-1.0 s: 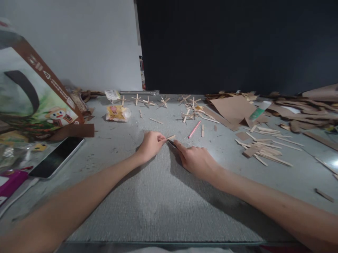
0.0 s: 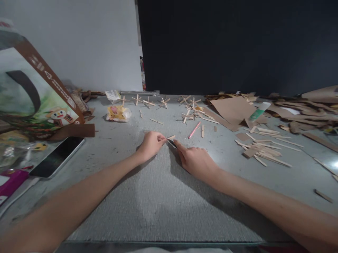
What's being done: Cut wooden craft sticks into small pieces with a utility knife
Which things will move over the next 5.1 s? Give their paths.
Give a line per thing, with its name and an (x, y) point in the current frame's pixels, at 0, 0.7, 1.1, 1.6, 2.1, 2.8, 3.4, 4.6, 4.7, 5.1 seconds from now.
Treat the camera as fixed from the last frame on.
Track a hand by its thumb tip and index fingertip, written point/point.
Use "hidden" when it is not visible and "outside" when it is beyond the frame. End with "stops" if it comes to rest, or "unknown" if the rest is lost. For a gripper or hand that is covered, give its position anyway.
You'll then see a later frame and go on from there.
yellow and black utility knife: (177, 147) (193, 138) (198, 134) (195, 140) (187, 151) (185, 155) (182, 154) (180, 149) stops
flat wooden craft stick: (168, 138) (171, 131) (176, 146) (172, 146) (173, 146) (173, 147) (174, 145) (172, 141) stops
left hand: (165, 140)/(167, 142) (169, 133)/(168, 136) (173, 148)/(174, 148) (172, 145)/(174, 144) (171, 153)/(179, 140) (171, 150)/(168, 150) (169, 149)/(166, 154) (168, 144)/(167, 150) stops
right hand: (182, 154)/(174, 141) (192, 142)/(187, 135) (197, 137)/(194, 133) (192, 142)/(190, 140) (189, 154)/(179, 144) (196, 162)/(179, 146) (191, 161)/(179, 146) (186, 157)/(176, 141) stops

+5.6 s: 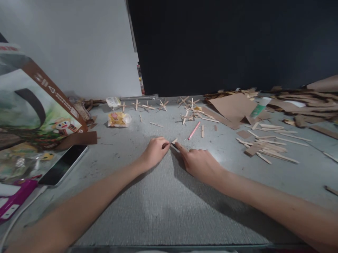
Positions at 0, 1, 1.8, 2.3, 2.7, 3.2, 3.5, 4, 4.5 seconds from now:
yellow and black utility knife: (179, 150) (179, 152) (179, 150) (178, 149) (179, 150) (188, 138) (195, 137) stops
flat wooden craft stick: (173, 143) (173, 143) (174, 142) (173, 142) (173, 141) (171, 141) (180, 145) (181, 145) (182, 147)
left hand: (168, 145)/(170, 150) (169, 145)/(170, 151) (170, 145)/(172, 151) (169, 145)/(171, 151) (169, 144)/(171, 151) (172, 142)/(172, 145) (182, 148)/(179, 150) (185, 151)/(183, 151) (186, 146)/(184, 155)
right hand: (187, 158)/(176, 143) (188, 158)/(177, 143) (189, 159)/(177, 143) (187, 158)/(176, 142) (187, 158)/(177, 142) (185, 141)/(183, 134) (184, 138)/(194, 146) (181, 145)/(185, 149) (182, 144)/(190, 152)

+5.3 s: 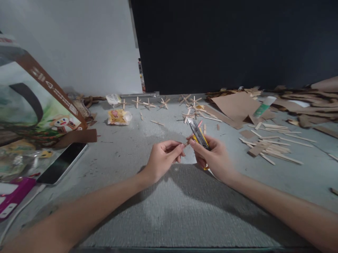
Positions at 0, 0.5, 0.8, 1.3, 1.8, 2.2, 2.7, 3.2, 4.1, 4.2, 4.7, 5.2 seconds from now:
yellow and black utility knife: (199, 137) (196, 141) (193, 141) (196, 138) (199, 134) (189, 146) (188, 145) (199, 142) (193, 146) stops
flat wooden craft stick: (186, 144) (177, 141) (177, 138) (180, 141) (183, 143) (168, 135) (171, 128) (177, 132) (183, 140) stops
left hand: (188, 145)/(185, 152) (186, 145)/(184, 144) (185, 143)/(182, 145) (178, 144)/(177, 147) (186, 145)/(183, 152) (173, 134)/(170, 137) (172, 134)/(169, 139) (177, 137)/(172, 144) (182, 145)/(178, 147) (181, 144)/(177, 146) stops
right hand: (189, 140)/(189, 143) (186, 142)/(194, 151) (183, 143)/(191, 151) (190, 141)/(192, 140) (189, 138)/(194, 143) (188, 150)/(179, 138) (188, 149)/(180, 139) (188, 144)/(186, 144) (192, 150)/(184, 145) (191, 149)/(183, 144) (191, 145)/(180, 137) (192, 145)/(180, 136)

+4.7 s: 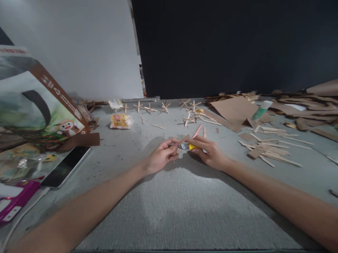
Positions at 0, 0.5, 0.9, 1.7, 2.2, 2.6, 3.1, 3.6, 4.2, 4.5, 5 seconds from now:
left hand: (182, 145)/(180, 146) (182, 145)/(178, 147) (182, 145)/(179, 151) stops

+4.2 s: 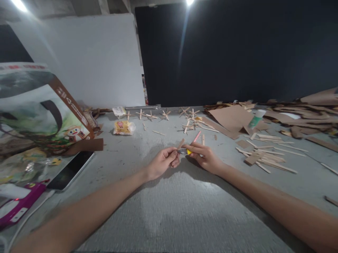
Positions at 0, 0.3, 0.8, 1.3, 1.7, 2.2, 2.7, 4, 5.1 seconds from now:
flat wooden craft stick: (180, 145) (180, 145) (180, 145) (180, 146) (182, 146) (175, 141) (180, 144) stops
left hand: (180, 151)/(177, 158) (180, 150)/(178, 158) (181, 152)/(178, 159) (181, 151)/(178, 159) (181, 151)/(178, 159) (175, 145)/(175, 153) (179, 147)/(179, 156) stops

